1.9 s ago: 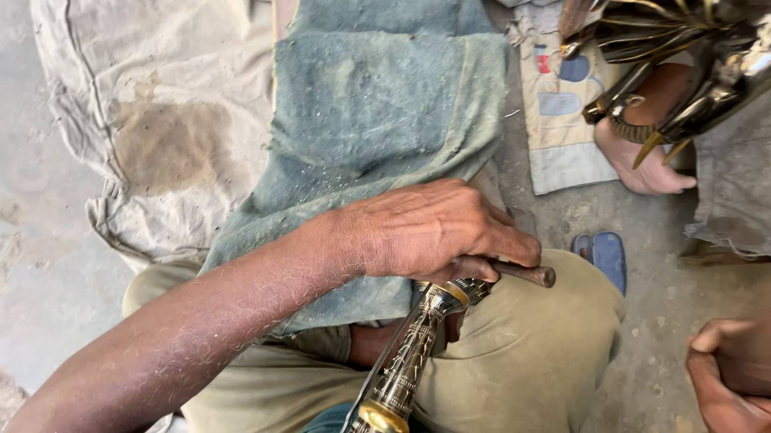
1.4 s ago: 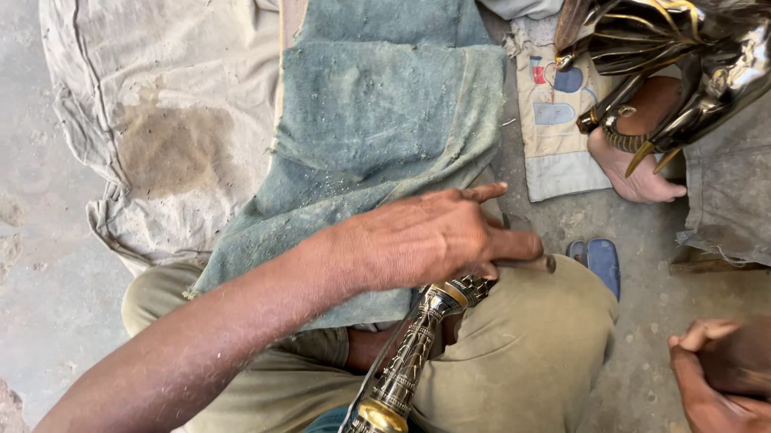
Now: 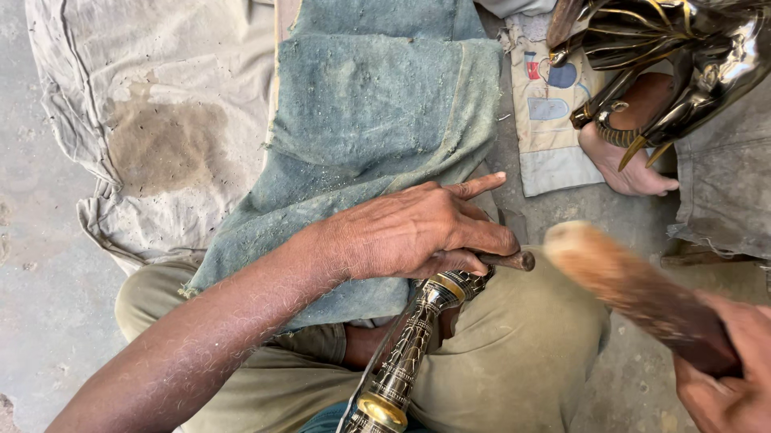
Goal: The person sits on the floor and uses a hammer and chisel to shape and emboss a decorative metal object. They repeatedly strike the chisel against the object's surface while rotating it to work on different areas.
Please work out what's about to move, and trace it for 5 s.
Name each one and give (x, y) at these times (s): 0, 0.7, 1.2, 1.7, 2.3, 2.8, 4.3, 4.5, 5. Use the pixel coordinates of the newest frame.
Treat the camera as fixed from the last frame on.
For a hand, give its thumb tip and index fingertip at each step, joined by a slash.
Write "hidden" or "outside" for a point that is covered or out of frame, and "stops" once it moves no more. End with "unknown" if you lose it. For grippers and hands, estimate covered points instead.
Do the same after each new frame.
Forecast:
metal chisel: (508, 260) (510, 262) (510, 262) (514, 263) (519, 267) (390, 212) (464, 234) (456, 224) (476, 221)
wooden mallet stick: (644, 297) (640, 304) (743, 311) (767, 322) outside (730, 368) (626, 265) (633, 257) (653, 232)
engraved black and gold metal ewer: (416, 334) (422, 332) (421, 332) (424, 331) (428, 331) (430, 317) (424, 324) stops
left hand: (482, 285)/(523, 260) (482, 284)/(518, 260) (485, 284)/(520, 257) (487, 286)/(525, 258) (484, 287)/(524, 261) (390, 252)/(421, 245) (464, 259)/(471, 227) (470, 255)/(465, 212) (473, 260)/(477, 220)
right hand: (675, 334)/(683, 299) (689, 334)/(705, 312) (694, 341)/(718, 311) (700, 340)/(719, 317) (712, 347)/(742, 327) (677, 368)/(697, 334) (683, 312)/(679, 235) (688, 298)/(676, 237) (707, 289)/(696, 233)

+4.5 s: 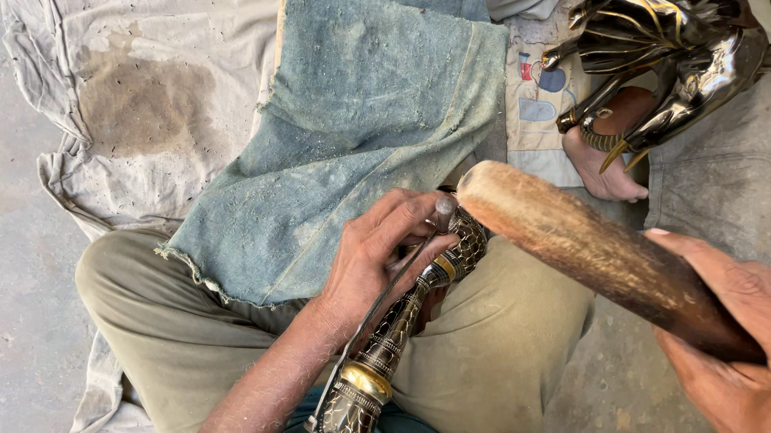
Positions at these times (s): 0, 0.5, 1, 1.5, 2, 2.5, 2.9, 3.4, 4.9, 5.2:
metal chisel: (442, 214) (462, 212) (467, 227) (461, 225) (472, 226) (473, 213) (476, 218) (484, 226) (404, 259) (398, 216)
wooden mallet stick: (605, 259) (622, 239) (630, 240) (613, 259) (673, 211) (701, 158) (717, 185) (762, 231) (730, 211) (743, 205)
engraved black and gold metal ewer: (402, 313) (404, 313) (405, 314) (404, 315) (407, 314) (409, 313) (410, 313) (412, 313) (417, 305) (417, 305)
left hand: (454, 246)/(452, 203) (457, 250)/(463, 211) (456, 255)/(468, 215) (461, 254)/(466, 214) (462, 254)/(473, 213) (463, 249)/(471, 207) (466, 252)/(474, 210) (464, 250)/(481, 215) (400, 283)/(412, 247) (406, 257)/(399, 219)
right hand: (651, 299)/(645, 241) (665, 295)/(660, 242) (670, 304)/(675, 264) (671, 302)/(682, 275) (677, 301)/(695, 285) (688, 296)/(708, 290) (689, 295)/(710, 297) (689, 293)/(716, 305) (667, 305)/(678, 273) (672, 291)/(700, 242)

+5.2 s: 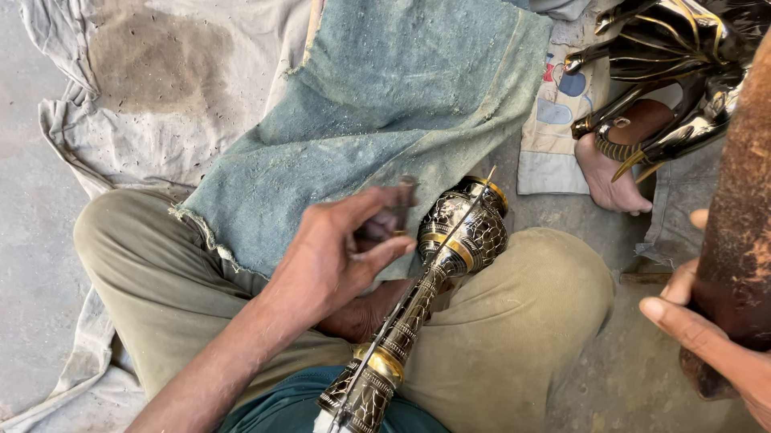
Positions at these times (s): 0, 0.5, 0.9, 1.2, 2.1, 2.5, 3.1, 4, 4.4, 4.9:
metal chisel: (404, 204) (454, 189) (459, 192) (452, 185) (451, 182) (380, 165) (435, 137) (436, 274) (451, 281) (475, 309)
wooden mallet stick: (737, 229) (693, 130) (650, 123) (612, 150) (728, 105) (725, 193) (615, 223) (542, 341) (553, 335) (549, 387)
engraved black and gold metal ewer: (420, 295) (423, 298) (422, 298) (424, 296) (421, 295) (416, 296) (416, 296) (350, 301) (355, 297) (362, 306)
left hand: (408, 247)/(405, 208) (457, 227)/(455, 182) (458, 229)/(456, 176) (459, 227)/(455, 174) (457, 218)/(450, 169) (403, 206)/(388, 166) (436, 210)/(433, 182) (410, 293)/(438, 272) (416, 286)/(450, 276) (440, 311)/(500, 303)
right hand: (658, 305)/(691, 260) (701, 250)/(735, 265) (702, 202)/(735, 215) (689, 213)/(722, 227) (674, 219)/(677, 193) (647, 263)/(664, 205) (576, 347)/(577, 297) (484, 389)/(496, 348) (488, 407)/(517, 365) (504, 431)/(516, 394)

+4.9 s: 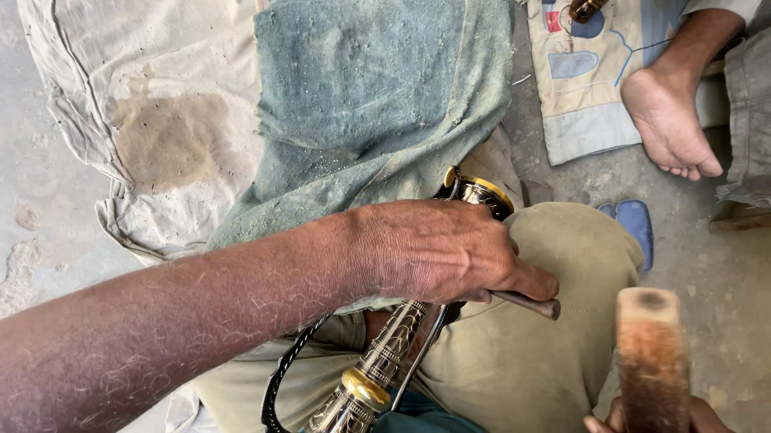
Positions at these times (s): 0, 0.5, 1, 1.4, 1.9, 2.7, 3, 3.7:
metal chisel: (528, 302) (524, 325) (534, 330) (537, 327) (543, 334) (541, 316) (533, 317) (375, 177)
wooden mallet stick: (653, 361) (695, 392) (627, 391) (647, 398) (675, 400) (724, 403) (661, 395) (727, 339)
engraved black and gold metal ewer: (407, 319) (404, 323) (409, 328) (409, 328) (416, 329) (422, 325) (422, 324) (424, 315)
left hand: (490, 310)/(554, 290) (493, 299)/(551, 313) (513, 308)/(555, 314) (508, 305)/(561, 312) (517, 312)/(561, 322) (498, 302)/(563, 301) (502, 306)/(548, 307) (352, 201)/(386, 191)
right hand: (608, 415)/(613, 372) (621, 418)/(632, 387) (634, 417)/(653, 392) (640, 402)/(665, 426) (651, 414)/(675, 430) (671, 407)/(685, 404) (677, 403)/(688, 396) (626, 389)/(643, 381)

